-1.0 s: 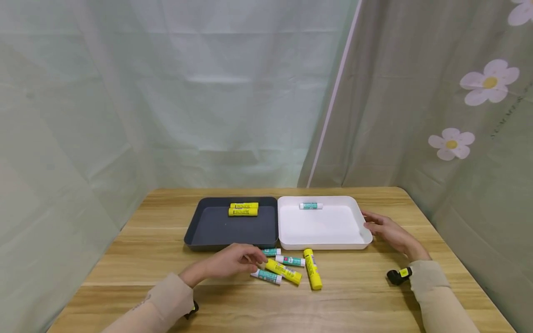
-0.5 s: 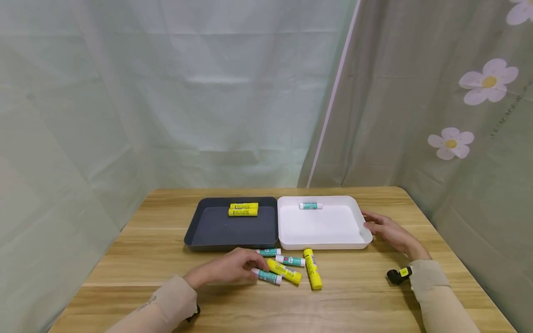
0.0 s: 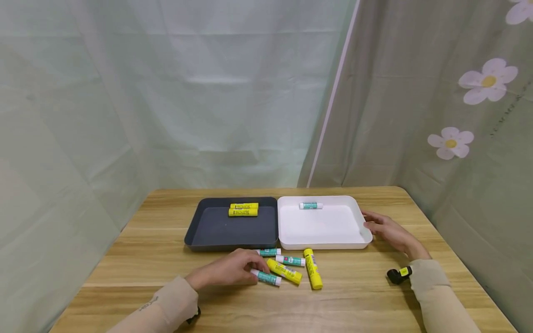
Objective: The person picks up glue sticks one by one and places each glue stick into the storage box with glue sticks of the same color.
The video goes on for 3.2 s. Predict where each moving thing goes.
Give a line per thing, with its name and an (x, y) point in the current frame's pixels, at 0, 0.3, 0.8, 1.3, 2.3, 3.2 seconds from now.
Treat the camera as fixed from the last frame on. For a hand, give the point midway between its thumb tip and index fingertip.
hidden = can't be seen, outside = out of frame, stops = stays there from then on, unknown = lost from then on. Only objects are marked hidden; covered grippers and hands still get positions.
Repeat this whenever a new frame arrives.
white and teal glue stick: (266, 277) (265, 277) (268, 266) (276, 259) (296, 232) (306, 214)
left hand: (255, 278) (253, 277) (255, 266) (264, 259) (284, 232) (296, 214)

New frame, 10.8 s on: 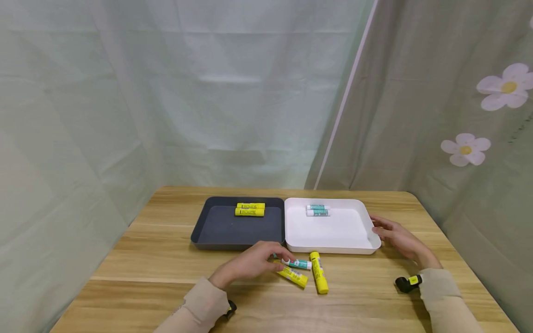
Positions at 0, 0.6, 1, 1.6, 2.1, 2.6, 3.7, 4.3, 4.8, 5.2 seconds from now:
yellow glue stick: (291, 275) (290, 275) (289, 277) (288, 277) (286, 276) (286, 276) (279, 246) (263, 222) (257, 217) (254, 213)
left hand: (281, 266) (278, 274) (277, 278) (276, 281) (275, 279) (273, 280) (265, 244) (249, 223) (243, 217) (240, 213)

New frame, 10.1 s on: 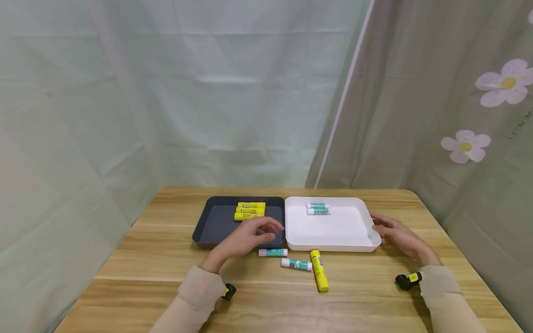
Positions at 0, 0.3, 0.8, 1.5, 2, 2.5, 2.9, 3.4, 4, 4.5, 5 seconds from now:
white and teal glue stick: (297, 264) (297, 264) (297, 264) (297, 265) (296, 270) (295, 270) (295, 270) (295, 266) (296, 260) (299, 246) (306, 229)
left hand: (270, 234) (275, 242) (283, 255) (286, 266) (285, 273) (283, 273) (283, 271) (283, 266) (286, 262) (288, 248) (295, 230)

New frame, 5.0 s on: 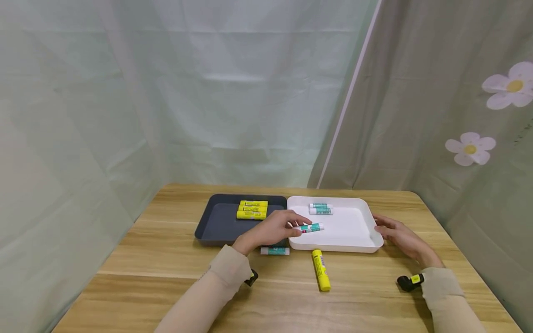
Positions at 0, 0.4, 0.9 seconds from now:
white and teal glue stick: (308, 228) (320, 217) (329, 211)
left hand: (298, 229) (309, 218) (318, 213)

